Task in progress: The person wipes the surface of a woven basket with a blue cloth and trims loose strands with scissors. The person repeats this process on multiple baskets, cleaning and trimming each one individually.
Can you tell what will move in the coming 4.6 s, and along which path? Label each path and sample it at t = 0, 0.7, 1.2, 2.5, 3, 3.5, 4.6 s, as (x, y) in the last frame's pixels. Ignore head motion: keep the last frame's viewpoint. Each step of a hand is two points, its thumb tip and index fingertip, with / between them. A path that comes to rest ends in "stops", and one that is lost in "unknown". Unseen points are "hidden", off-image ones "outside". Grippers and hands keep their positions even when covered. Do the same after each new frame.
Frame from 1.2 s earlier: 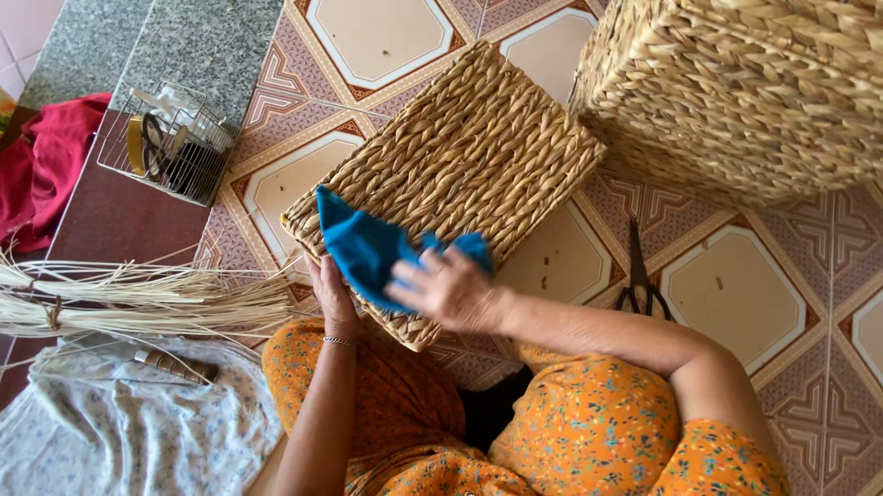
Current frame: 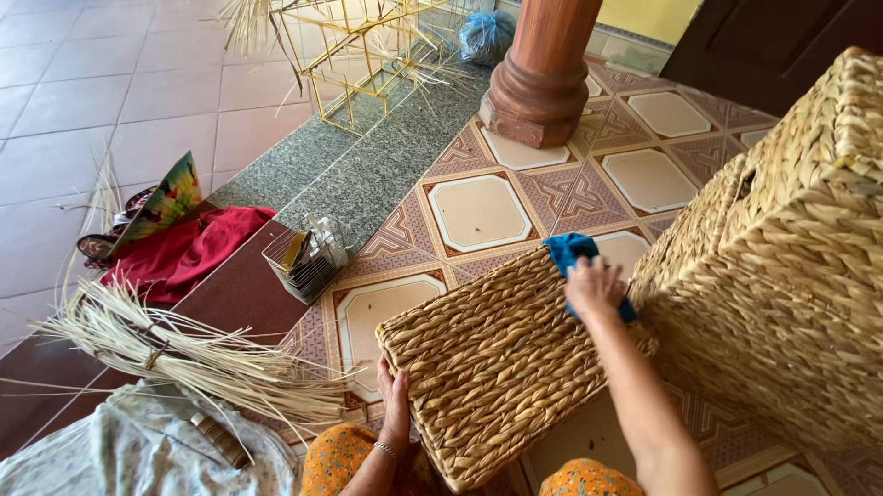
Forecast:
blue cloth: (579, 265) (554, 277) (450, 382) (566, 301) (440, 368) (604, 318) (657, 371)
small rectangular woven basket: (504, 361) (509, 367) (519, 355) (505, 367) (522, 359) (493, 355) (509, 339)
left hand: (402, 371)/(384, 354) (403, 373)/(384, 355) (397, 376)/(382, 360) (398, 379)/(381, 366) (396, 379)/(384, 363) (398, 381)/(381, 365) (399, 347)/(401, 342)
right hand: (568, 267)/(573, 259) (553, 273)/(562, 273) (449, 417)/(457, 409) (569, 311)/(575, 308) (444, 409)/(441, 384) (600, 341)/(609, 326) (673, 370)/(678, 356)

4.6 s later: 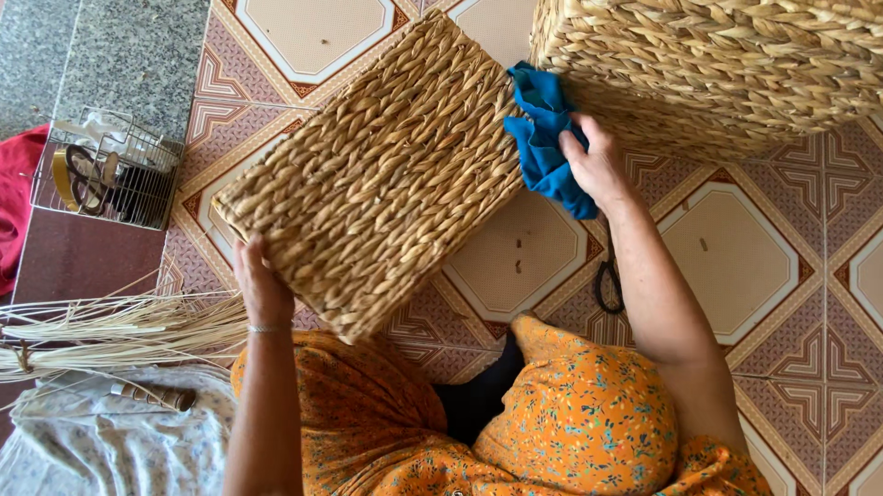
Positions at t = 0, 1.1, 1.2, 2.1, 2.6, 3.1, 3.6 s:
blue cloth: (549, 141) (460, 133) stops
small rectangular woven basket: (375, 176) (358, 185) (363, 192) (363, 190) (370, 189) stops
large black scissors: (608, 273) (608, 273) (608, 273) (609, 245) (622, 251) (516, 275) (493, 268)
left hand: (255, 242)/(265, 231) (421, 237)/(416, 240) (418, 240)/(417, 240) (413, 240)/(424, 233) (410, 242)/(417, 235) (415, 239)/(417, 234) (419, 239)/(415, 238)
right hand: (563, 132)/(567, 113) (525, 176)/(534, 153) (575, 207)/(578, 200) (594, 277)/(615, 252) (601, 263)/(631, 251) (527, 305)/(522, 255) (504, 295)/(492, 248)

